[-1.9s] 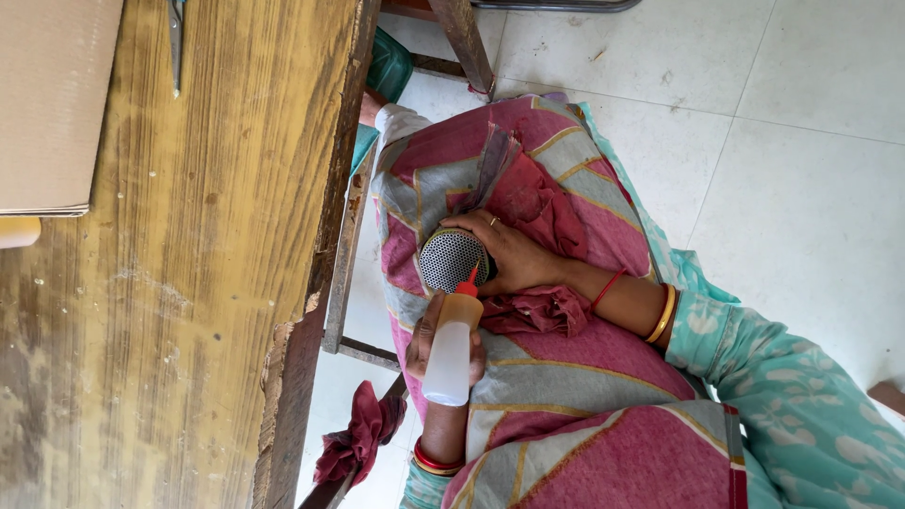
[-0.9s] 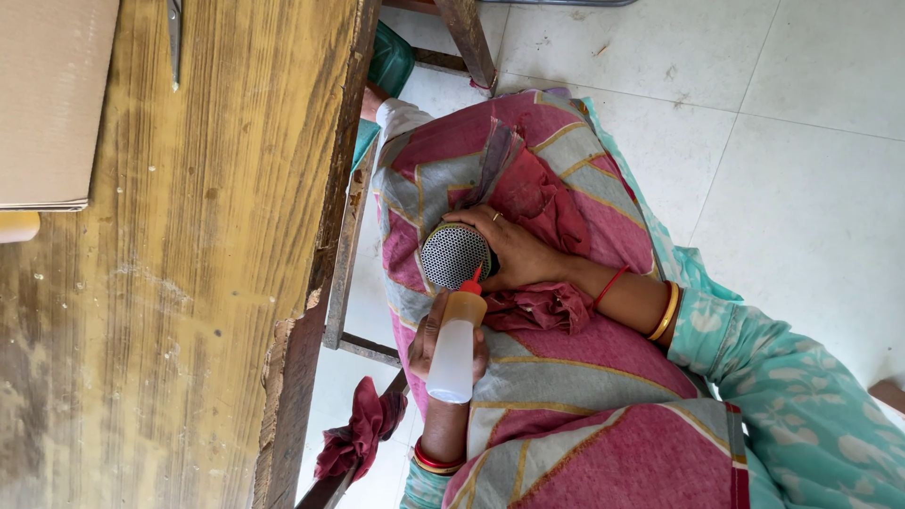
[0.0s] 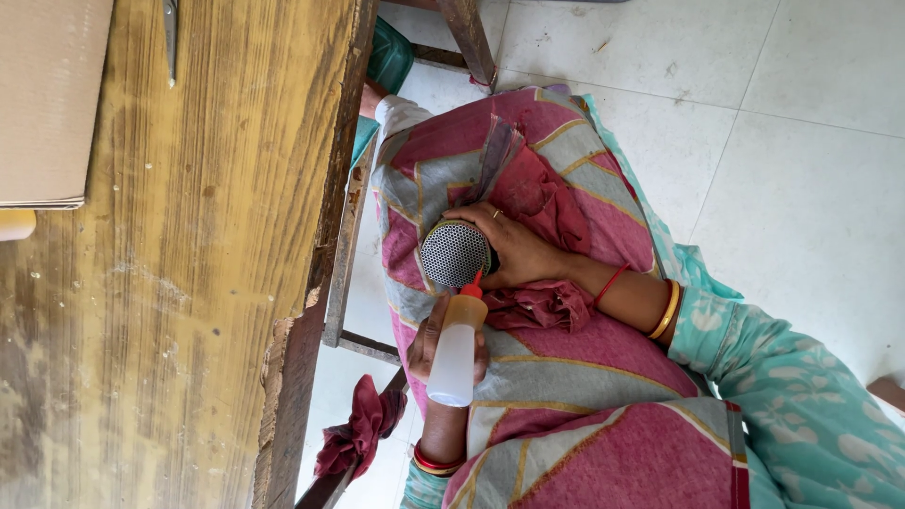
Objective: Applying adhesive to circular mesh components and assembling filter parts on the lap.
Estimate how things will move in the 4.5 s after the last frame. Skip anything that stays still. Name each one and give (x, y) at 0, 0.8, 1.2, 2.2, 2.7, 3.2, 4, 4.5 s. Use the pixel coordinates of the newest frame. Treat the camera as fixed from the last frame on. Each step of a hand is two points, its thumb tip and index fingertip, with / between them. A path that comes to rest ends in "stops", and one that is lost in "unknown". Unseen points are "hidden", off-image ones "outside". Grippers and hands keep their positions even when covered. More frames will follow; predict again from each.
plastic glue bottle with red nozzle: (455, 346) (453, 352) (453, 354) (447, 325) (448, 326) (449, 328) stops
left hand: (477, 325)/(456, 305) (478, 330)/(452, 306) (478, 330)/(457, 309) (470, 305)/(449, 287) (468, 303)/(450, 288) (468, 307)/(451, 289) (470, 312)/(455, 295) (470, 315)/(458, 301)

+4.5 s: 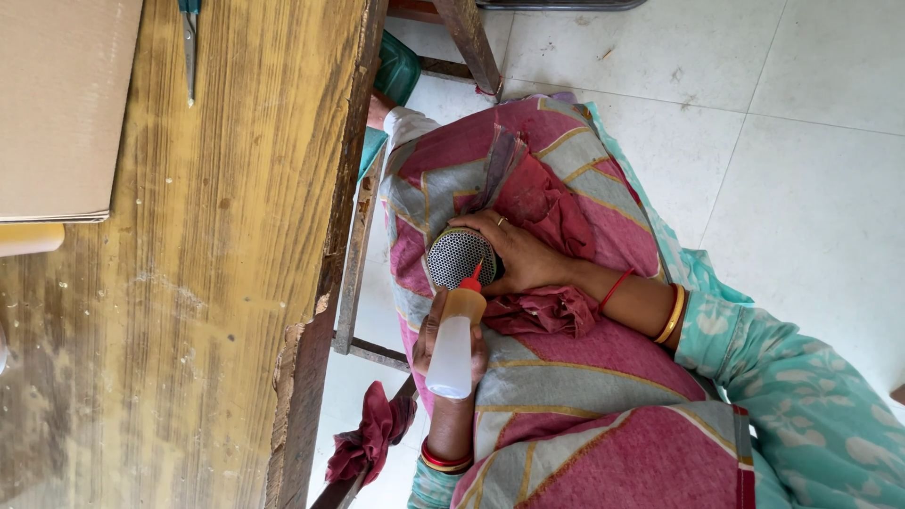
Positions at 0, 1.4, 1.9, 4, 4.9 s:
left hand: (473, 321)/(462, 307) (474, 330)/(447, 305) (471, 327)/(440, 301) (435, 347)/(446, 312) (477, 306)/(436, 279)

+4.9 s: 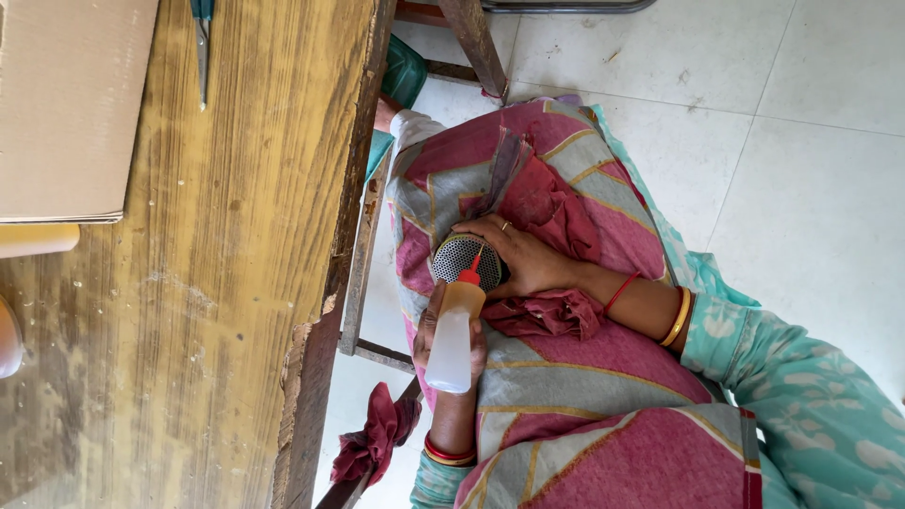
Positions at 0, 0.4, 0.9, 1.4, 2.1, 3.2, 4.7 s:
plastic glue bottle with red nozzle: (454, 334) (458, 336) (456, 339) (458, 340) (458, 339) (459, 347) (461, 351)
left hand: (477, 313)/(438, 286) (481, 313)/(458, 295) (478, 316)/(446, 293) (478, 319)/(453, 297) (476, 320)/(459, 301) (481, 328)/(455, 304) (478, 335)/(450, 311)

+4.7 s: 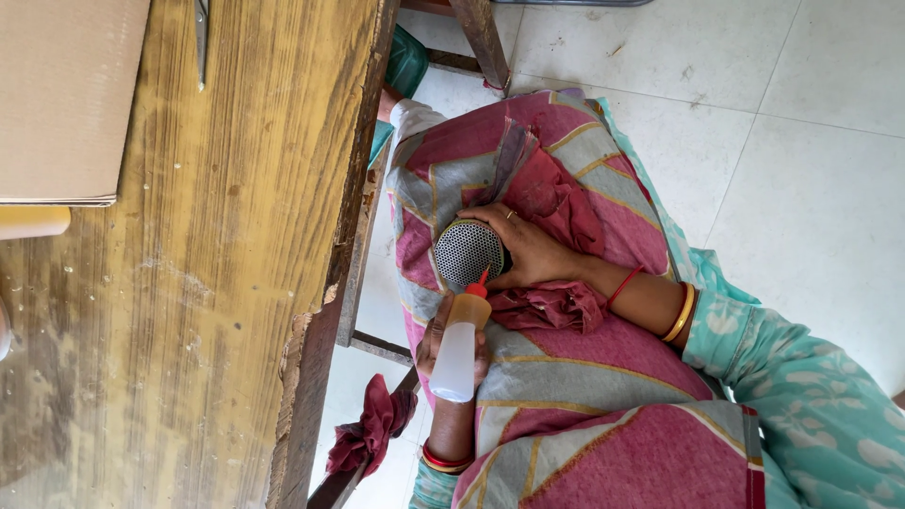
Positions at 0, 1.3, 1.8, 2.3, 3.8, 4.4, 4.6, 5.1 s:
plastic glue bottle with red nozzle: (460, 344) (461, 349) (459, 351) (454, 355) (459, 321) stops
left hand: (477, 328)/(449, 303) (481, 333)/(456, 308) (458, 341)/(448, 308) (479, 338)/(446, 308) (480, 301)/(451, 278) (481, 305)/(451, 281) (478, 303)/(453, 282) (482, 305)/(460, 286)

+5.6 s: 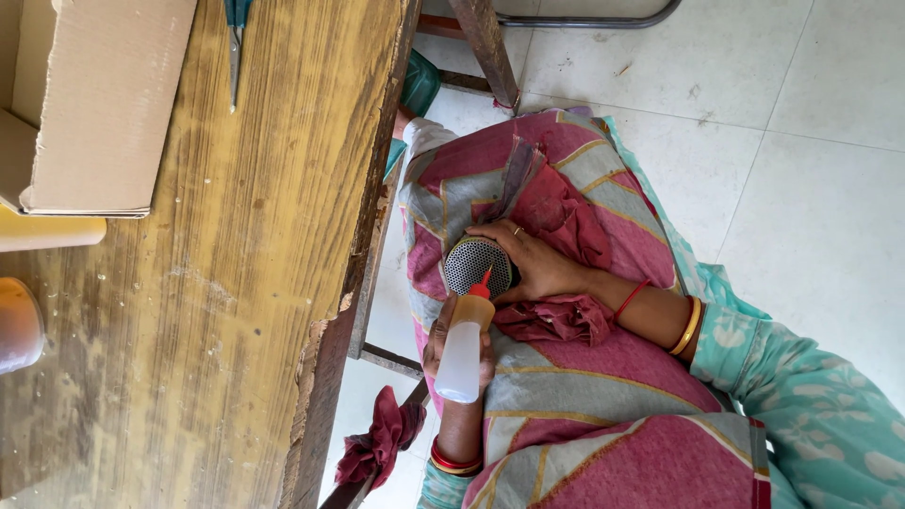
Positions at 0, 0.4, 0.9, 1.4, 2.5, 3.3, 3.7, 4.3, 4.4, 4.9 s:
plastic glue bottle with red nozzle: (464, 345) (464, 345) (465, 349) (465, 353) (468, 357) stops
left hand: (482, 326)/(466, 307) (481, 326)/(461, 306) (488, 338)/(457, 306) (485, 334)/(460, 310) (447, 349)/(456, 313) (493, 347)/(457, 319) (491, 347)/(460, 318) (492, 345)/(478, 332) stops

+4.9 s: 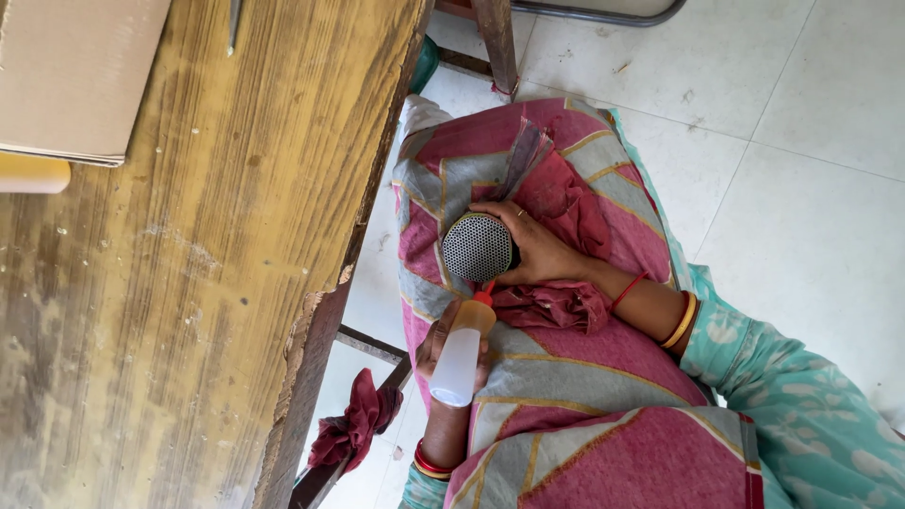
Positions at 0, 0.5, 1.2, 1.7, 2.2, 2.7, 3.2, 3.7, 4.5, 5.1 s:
plastic glue bottle with red nozzle: (461, 349) (471, 327) (477, 320) (475, 318) (474, 316) (475, 315) (478, 314) (465, 319) (433, 236) (437, 242)
round metal mesh filter: (477, 247) (481, 248) (482, 247) (480, 247) (481, 247) (481, 246) (482, 246) (481, 247) (495, 271) (495, 271)
red wiping rag: (570, 226) (570, 226) (570, 226) (570, 226) (570, 226) (570, 226) (570, 226) (570, 226) (559, 275) (561, 282)
left hand: (485, 333)/(472, 319) (495, 308)/(460, 278) (495, 301)/(481, 286) (496, 298)/(476, 280) (491, 295)/(465, 273) (495, 299)/(465, 273) (501, 300)/(460, 269) (493, 299)/(456, 268) (431, 233)/(458, 224) (439, 239)/(462, 227)
right hand: (495, 284)/(475, 207) (495, 282)/(474, 210) (496, 283)/(476, 209) (497, 283)/(475, 209) (498, 284)/(475, 209) (499, 284)/(476, 210) (499, 284)/(475, 209) (498, 284)/(477, 207) (544, 206)/(528, 207) (542, 202)/(541, 200)

